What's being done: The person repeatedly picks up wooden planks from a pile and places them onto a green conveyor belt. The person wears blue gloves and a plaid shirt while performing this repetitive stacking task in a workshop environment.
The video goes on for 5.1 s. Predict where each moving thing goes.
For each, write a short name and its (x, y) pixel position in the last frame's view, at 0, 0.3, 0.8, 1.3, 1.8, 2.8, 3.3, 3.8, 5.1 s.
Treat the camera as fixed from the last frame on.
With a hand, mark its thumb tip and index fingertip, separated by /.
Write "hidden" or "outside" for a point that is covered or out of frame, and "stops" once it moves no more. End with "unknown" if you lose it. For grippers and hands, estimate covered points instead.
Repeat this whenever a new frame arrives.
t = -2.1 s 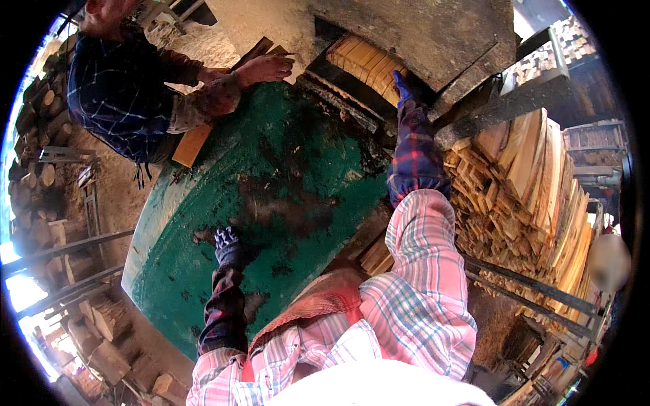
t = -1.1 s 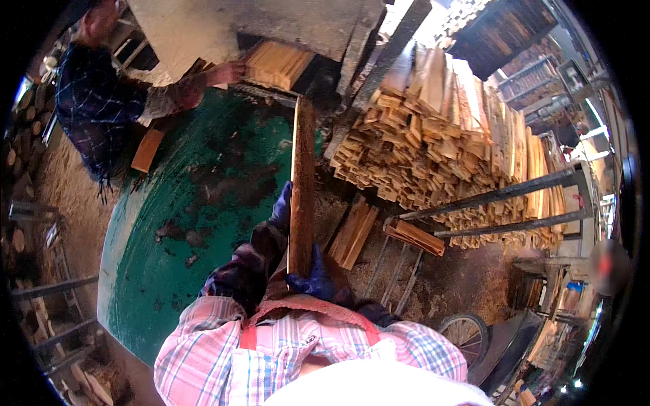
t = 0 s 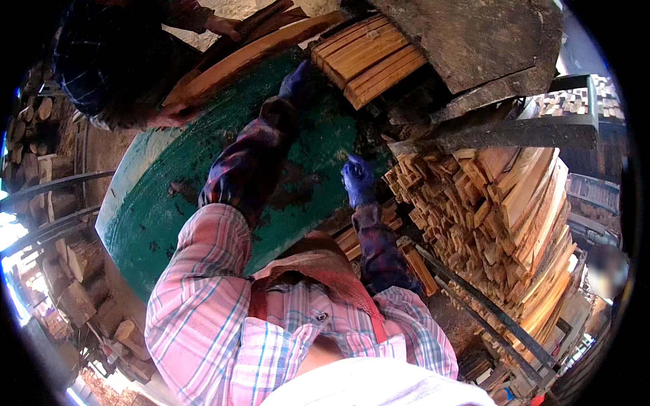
pale bark-edged plank: (343, 35) (346, 35) (311, 59) (272, 188) (494, 251) hidden hidden hidden hidden
bundle of sawn planks: (372, 61) (372, 61) (372, 61) (372, 61) (372, 61) (359, 74) (316, 126) (190, 236) (116, 288)
left hand: (313, 81)/(311, 66) (319, 53)/(319, 49) (275, 98)/(272, 83) (284, 272)/(286, 259) (296, 249)/(299, 225) (327, 82)/(306, 69) (284, 175)/(271, 170) (177, 278)/(172, 271) (129, 286)/(122, 282)
right hand: (346, 166)/(350, 156) (344, 168)/(350, 158) (347, 164)/(352, 155) (282, 232)/(287, 225) (449, 287)/(466, 275) (382, 77)/(374, 76) (322, 139)/(333, 133) (197, 240)/(207, 228) (155, 270)/(144, 258)

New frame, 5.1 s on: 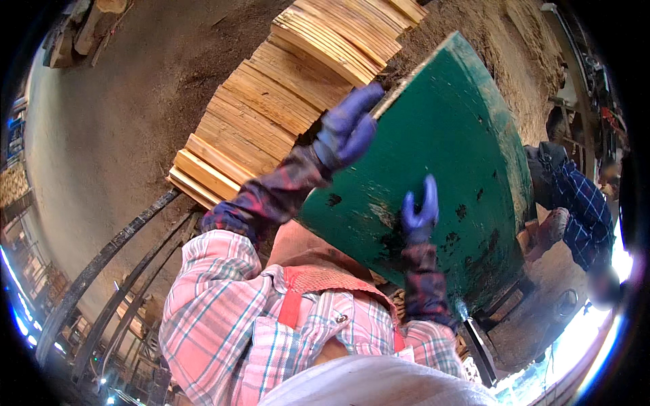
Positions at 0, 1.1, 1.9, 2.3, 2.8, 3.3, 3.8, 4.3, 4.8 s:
bark-edged wooden slab: hidden (491, 295) (465, 304) (484, 399) hidden hidden hidden hidden hidden
left hand: (364, 117)/(369, 93) (453, 245)/(473, 219) (471, 309)/(462, 306) (468, 364)/(478, 356) (490, 289)/(488, 282) (517, 255)/(524, 250) (525, 255)/(525, 248) (526, 255)/(526, 249) (513, 275)/(511, 269)
right hand: (409, 193)/(429, 176) (491, 294)/(491, 299) (433, 305)/(437, 303) (469, 397)/(472, 392) (476, 303)/(475, 298) (472, 298)/(472, 291) (487, 299)/(485, 292) (505, 290)/(500, 286) (504, 302)/(505, 288)

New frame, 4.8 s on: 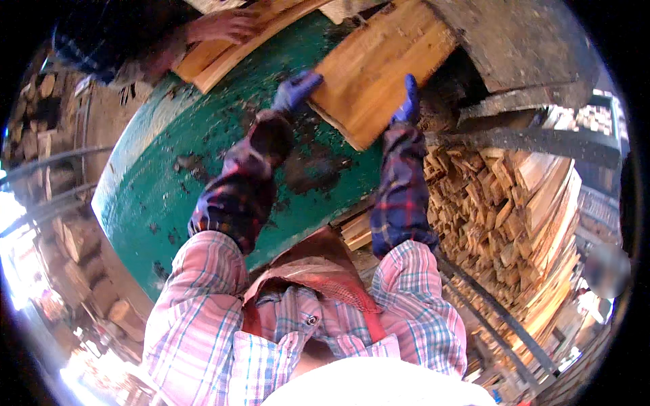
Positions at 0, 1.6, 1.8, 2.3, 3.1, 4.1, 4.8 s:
bundle of sawn planks: (382, 71) (121, 313) (111, 322) hidden hidden hidden hidden
left hand: (318, 81)/(320, 79) (131, 323)/(132, 316) (103, 342)/(99, 334) (198, 209)/(204, 195) (288, 136)/(287, 93) (562, 283)/(567, 259) (458, 50)/(456, 44)
right hand: (412, 79)/(393, 71) (116, 284)/(113, 268) (119, 250)/(119, 229) (368, 173)/(385, 150) (520, 99)/(520, 99) unknown

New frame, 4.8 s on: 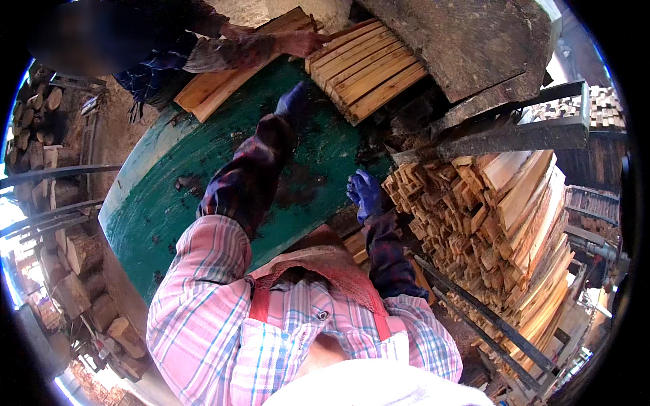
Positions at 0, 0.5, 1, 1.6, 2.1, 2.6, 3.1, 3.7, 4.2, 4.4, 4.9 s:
bundle of sawn planks: (368, 71) (366, 69) (358, 71) (351, 94) (229, 217) (141, 333) (150, 322) (133, 280) hidden hidden hidden
bark-edged wooden slab: hidden hidden hidden hidden hidden hidden hidden hidden (486, 77) (488, 82) (482, 93)
left hand: (313, 98)/(314, 92) (303, 68)/(303, 71) (293, 80)/(290, 76) (307, 102)/(312, 98) (206, 225)/(213, 206) (153, 338)/(157, 323) (164, 331)/(168, 323) (137, 245)/(141, 231) (282, 147)/(264, 130) (302, 147)/(278, 129) (327, 134)/(309, 119)
right hand: (357, 176)/(358, 168) (348, 114)/(357, 105) (342, 122)/(346, 116) (388, 109)/(375, 100) (292, 199)/(285, 195) (144, 302)/(148, 306) (140, 301)/(144, 294) (196, 236)/(187, 220) (444, 128)/(457, 118) (477, 110)/(486, 104) (456, 100)/(454, 106)

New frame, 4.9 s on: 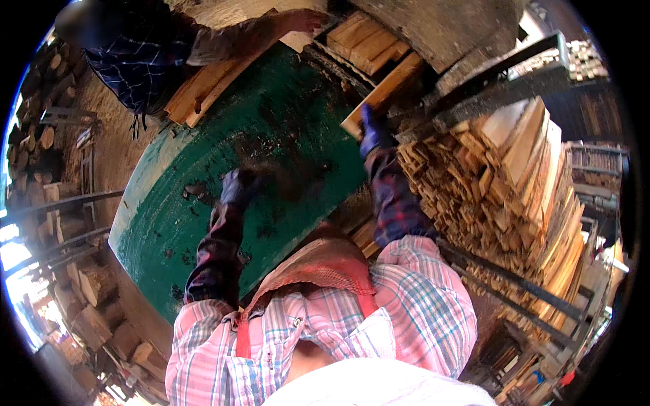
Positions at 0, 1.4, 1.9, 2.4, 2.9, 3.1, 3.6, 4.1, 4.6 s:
bundle of sawn planks: (366, 44) (366, 44) (353, 44) (346, 46) (342, 49) (340, 50) (335, 46) (333, 47) (331, 53)
left hand: (266, 180)/(253, 168) (305, 119)/(309, 117) (295, 66)/(298, 70) (299, 54)/(295, 52) (306, 49)/(306, 48) (295, 53)/(298, 53) (261, 74)/(262, 78) (257, 71)/(264, 78) (252, 68)/(262, 69)
right hand: (366, 109)/(376, 108) (371, 124)/(369, 120) (375, 64)/(377, 66) (362, 75)/(369, 76) (349, 83)/(356, 78) (346, 80)/(356, 79) (336, 80)/(340, 81) (326, 83)/(331, 86) (357, 73)/(363, 69)

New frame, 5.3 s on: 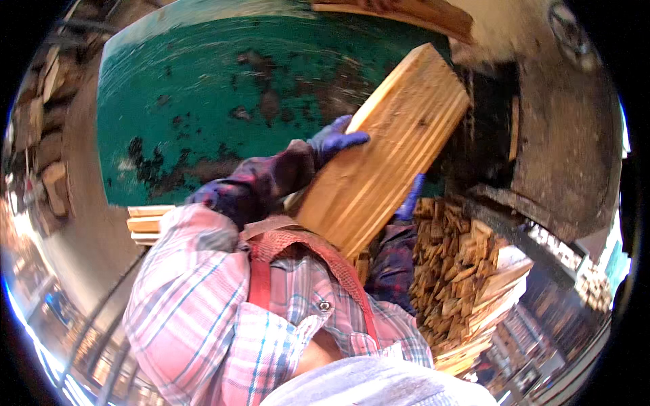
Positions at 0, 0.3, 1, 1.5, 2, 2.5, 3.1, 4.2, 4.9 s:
bundle of sawn planks: (384, 152) (281, 156) (155, 205) (176, 124) hidden hidden hidden hidden hidden
bark-edged wooden slab: hidden hidden hidden hidden hidden (497, 153) (503, 140) (358, 13) outside
bundle of sawn planks: hidden hidden hidden hidden (522, 144) (522, 144) (522, 144) (522, 144) (519, 106)
left hand: (356, 144)/(355, 128) (248, 152)/(254, 134) (136, 232)/(145, 212) (155, 122)/(161, 110) (315, 79)/(319, 72) (349, 112)/(347, 81) (358, 107)/(349, 66) (400, 27)/(393, 5) (475, 57)/(478, 48)
right hand: (420, 176)/(412, 161) (328, 156)/(308, 147) (155, 174)/(157, 170) (267, 143)/(268, 122) (383, 146)/(401, 139) (500, 156)/(495, 161) (512, 136)/(504, 139) (424, 179)/(423, 170) (501, 134)/(490, 129)

